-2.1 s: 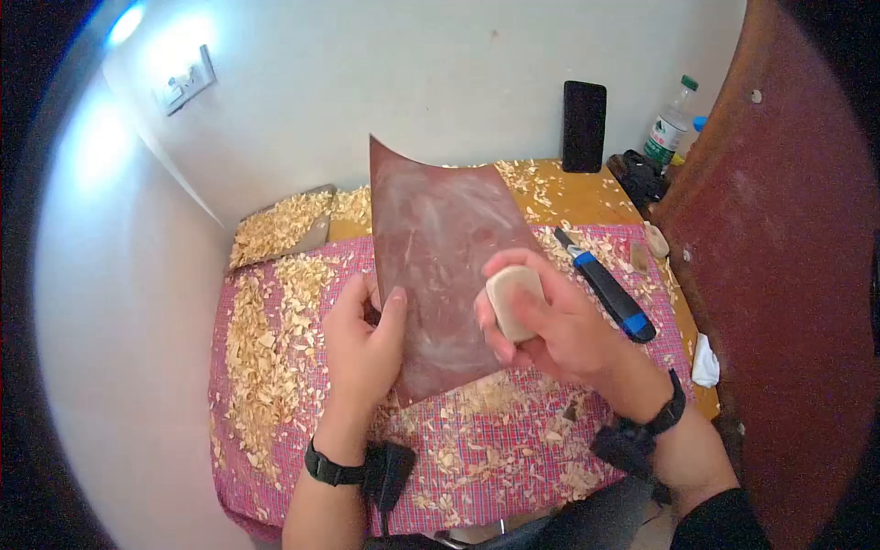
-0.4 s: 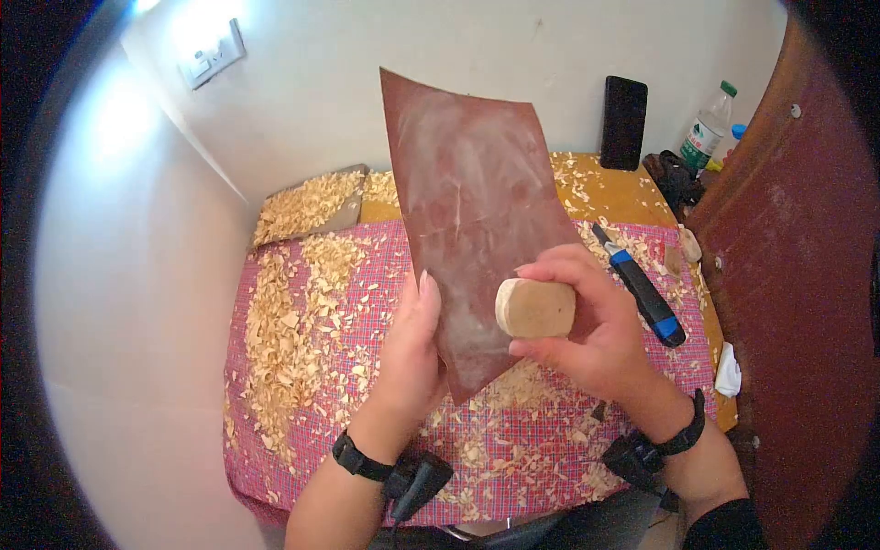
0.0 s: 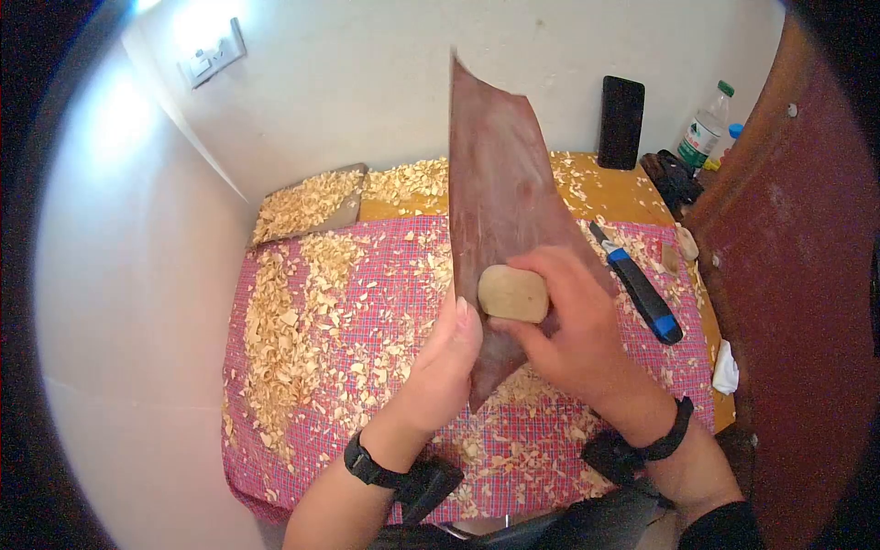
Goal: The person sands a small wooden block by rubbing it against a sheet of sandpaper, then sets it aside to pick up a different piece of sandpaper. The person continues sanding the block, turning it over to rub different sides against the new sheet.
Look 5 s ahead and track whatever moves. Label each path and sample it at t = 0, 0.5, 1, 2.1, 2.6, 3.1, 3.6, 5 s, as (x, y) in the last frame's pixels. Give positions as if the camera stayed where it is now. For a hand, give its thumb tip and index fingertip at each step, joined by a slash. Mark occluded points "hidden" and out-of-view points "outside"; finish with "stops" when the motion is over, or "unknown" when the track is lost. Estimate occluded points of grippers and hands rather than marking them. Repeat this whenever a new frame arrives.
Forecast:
small pale wooden block: (513, 294) (516, 288) (508, 276) (494, 281) (484, 310) (490, 309) (486, 325) (491, 315)
dust-streaked reddish sandpaper sheet: (506, 227) (530, 248) (528, 241) (522, 242) (520, 252) (519, 246) (530, 256) (532, 245)
left hand: (463, 298)/(500, 272) (479, 293)/(500, 261) (491, 299)/(478, 253) (455, 291)/(497, 273) (442, 281)/(482, 269) (446, 281)/(485, 270) (447, 280)/(488, 272) (443, 279)/(476, 268)
right hand: (503, 320)/(518, 265) (496, 302)/(515, 262) (499, 286)/(512, 241) (497, 312)/(493, 258) (489, 330)/(480, 285) (491, 332)/(488, 295) (493, 347)/(476, 303) (490, 340)/(484, 299)

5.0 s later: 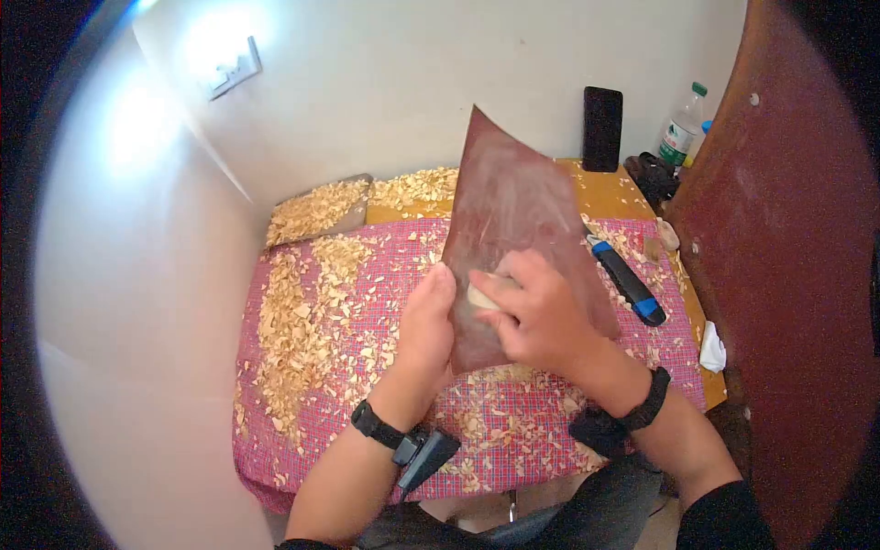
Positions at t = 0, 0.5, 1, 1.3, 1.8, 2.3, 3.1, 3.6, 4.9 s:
small pale wooden block: (485, 293) (479, 294) (494, 275) (515, 245) (518, 246) (525, 237) (490, 289) (482, 312) (503, 261)
dust-streaked reddish sandpaper sheet: (518, 234) (515, 233) (516, 229) (510, 262) (517, 266) (516, 262) (528, 243) (528, 254) (519, 258)
left hand: (444, 264)/(471, 257) (448, 267)/(472, 258) (457, 264)/(484, 261) (468, 271)/(489, 269) (471, 266)/(497, 269) (475, 271)/(501, 277) (454, 266)/(480, 268) (446, 268)/(468, 268) (464, 268)/(491, 259)
right hand: (486, 315)/(479, 279) (489, 287)/(484, 255) (501, 271)/(492, 239) (511, 260)/(511, 226) (509, 258)/(519, 228) (514, 260)/(524, 230) (497, 304)/(495, 266) (494, 312)/(482, 282) (501, 257)/(503, 228)

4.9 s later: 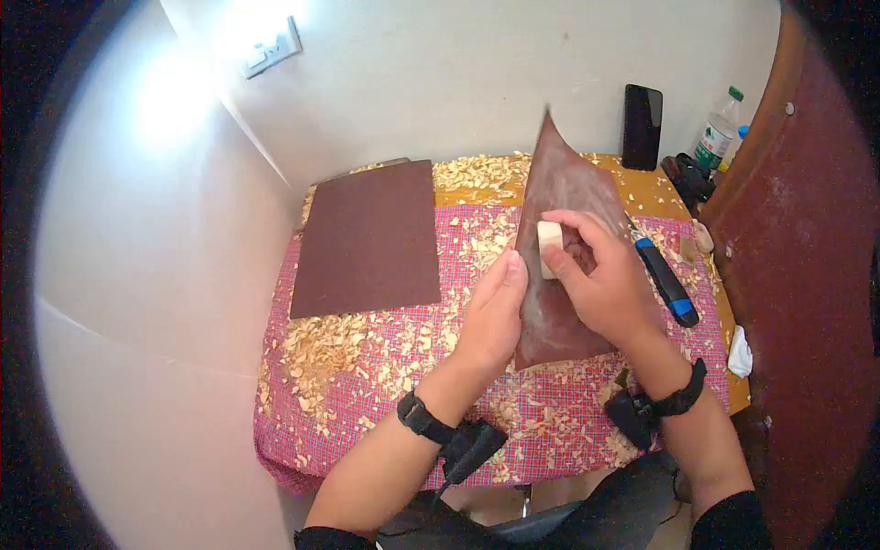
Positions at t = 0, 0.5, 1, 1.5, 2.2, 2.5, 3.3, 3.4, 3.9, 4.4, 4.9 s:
small pale wooden block: (551, 249) (564, 243) (569, 253) (559, 265) (562, 278) (563, 286) (562, 283) (574, 264) (579, 244) (590, 216) (577, 233)
dust-streaked reddish sandpaper sheet: (567, 247) (564, 269) (579, 277) (592, 211) (591, 222) (596, 228) (600, 228) (591, 290) (587, 286) (567, 256) (564, 249)
left hand: (513, 254)/(538, 247) (525, 261)/(546, 249) (552, 282)/(547, 241) (542, 278)/(542, 248) (557, 280)/(552, 242) (562, 282)/(557, 244) (552, 279)/(553, 246) (558, 284)/(557, 251) (552, 283)/(562, 263) (508, 258)/(531, 251) (499, 260)/(532, 248)
right hand: (551, 244)/(552, 216) (564, 227)/(568, 217) (583, 216)/(589, 233) (566, 227)/(573, 229) (577, 233)/(580, 242) (577, 240)/(580, 250) (576, 243)/(575, 247) (585, 217)/(588, 224) (597, 211)/(600, 212) (604, 214)/(603, 197) (585, 246)/(579, 213)

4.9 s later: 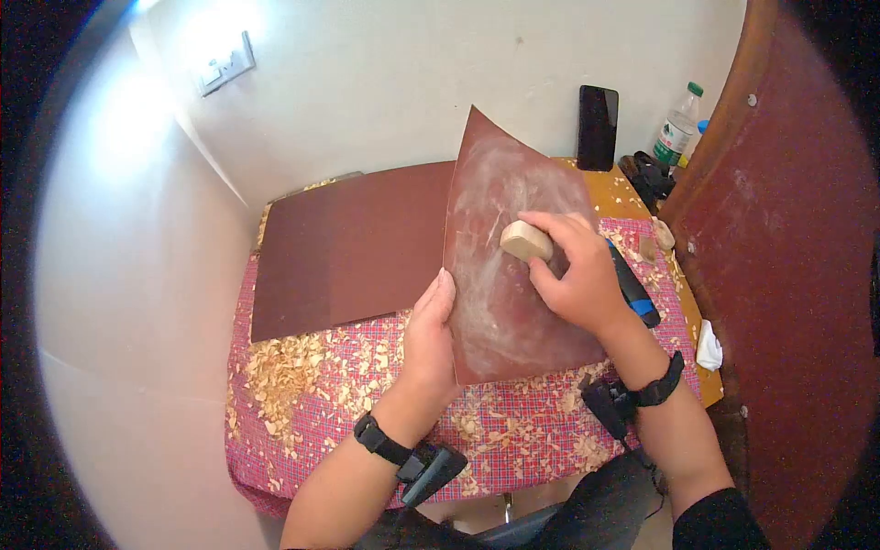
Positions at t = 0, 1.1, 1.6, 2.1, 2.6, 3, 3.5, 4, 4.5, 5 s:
small pale wooden block: (527, 242) (529, 256) (500, 281) (504, 259) (505, 262) (493, 289) (490, 296) (491, 294) (500, 279) (528, 238)
dust-streaked reddish sandpaper sheet: (514, 258) (502, 238) (503, 239) (504, 237) (496, 226) (497, 238) (498, 234) (487, 233) (496, 245) (467, 264)
left hand: (447, 274)/(482, 259) (448, 271)/(483, 255) (484, 306)/(493, 271) (474, 303)/(486, 273) (455, 291)/(475, 269) (456, 297)/(473, 276) (448, 296)/(465, 271) (448, 291)/(468, 262) (444, 294)/(462, 266) (424, 282)/(438, 249)
right hand: (536, 254)/(527, 221) (525, 238)/(543, 231) (502, 253)/(516, 253) (510, 230)/(527, 233) (512, 230)/(521, 236) (504, 250)/(516, 253) (498, 271)/(509, 268) (500, 265)/(516, 265) (510, 244)/(524, 242) (538, 253)/(520, 206)

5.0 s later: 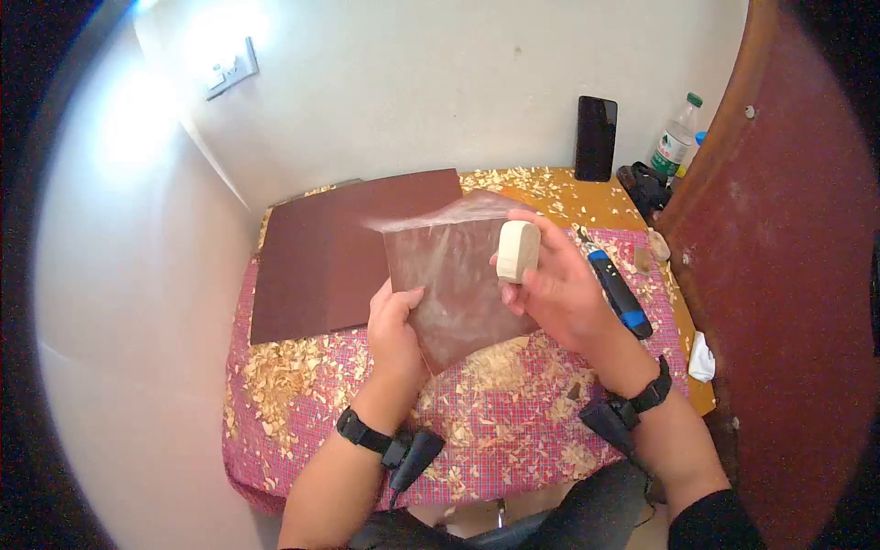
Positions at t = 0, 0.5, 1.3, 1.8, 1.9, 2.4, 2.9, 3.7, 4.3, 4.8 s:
small pale wooden block: (518, 252) (521, 273) (501, 293) (502, 284) (502, 283) (501, 277) (500, 276) (501, 277) (494, 288) (497, 285)
dust-streaked reddish sandpaper sheet: (461, 275) (471, 248) stops
left hand: (418, 292)/(433, 260) (423, 286)/(396, 238) (484, 313)/(474, 294) (498, 313)/(468, 263) (492, 308)/(466, 258) (492, 306)/(468, 256) (484, 301)/(471, 259) (479, 307)/(474, 258) (488, 310)/(472, 259) (477, 294)/(476, 246)
right hand: (527, 266)/(512, 220) (497, 308)/(510, 234) (491, 326)/(496, 253) (506, 302)/(504, 246) (497, 311)/(499, 251) (496, 308)/(501, 237) (491, 308)/(502, 238) (492, 309)/(505, 241) (496, 317)/(495, 255) (490, 319)/(496, 247)

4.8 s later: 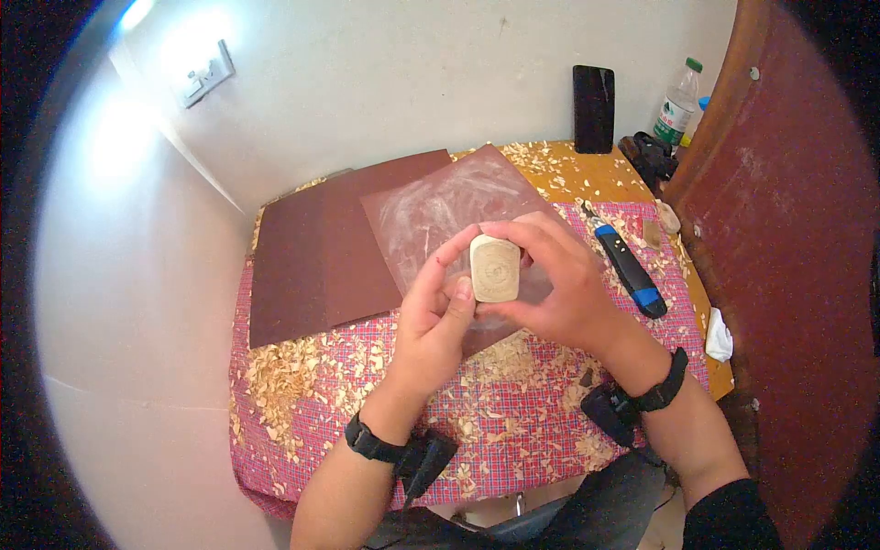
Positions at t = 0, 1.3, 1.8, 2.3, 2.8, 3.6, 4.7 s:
small pale wooden block: (495, 268) (481, 260) (482, 261) (480, 263) (480, 262) (481, 263) (499, 296)
left hand: (473, 280)/(470, 228) (459, 274)/(460, 228) (458, 272)/(465, 229) (457, 271)/(464, 227) (455, 271)/(463, 229) (460, 273)/(464, 229) (477, 327)/(463, 272)
right hand: (490, 307)/(490, 226) (494, 290)/(496, 216) (496, 292)/(496, 229) (501, 290)/(493, 230) (503, 289)/(495, 228) (496, 296)/(494, 227) (506, 304)/(482, 281)

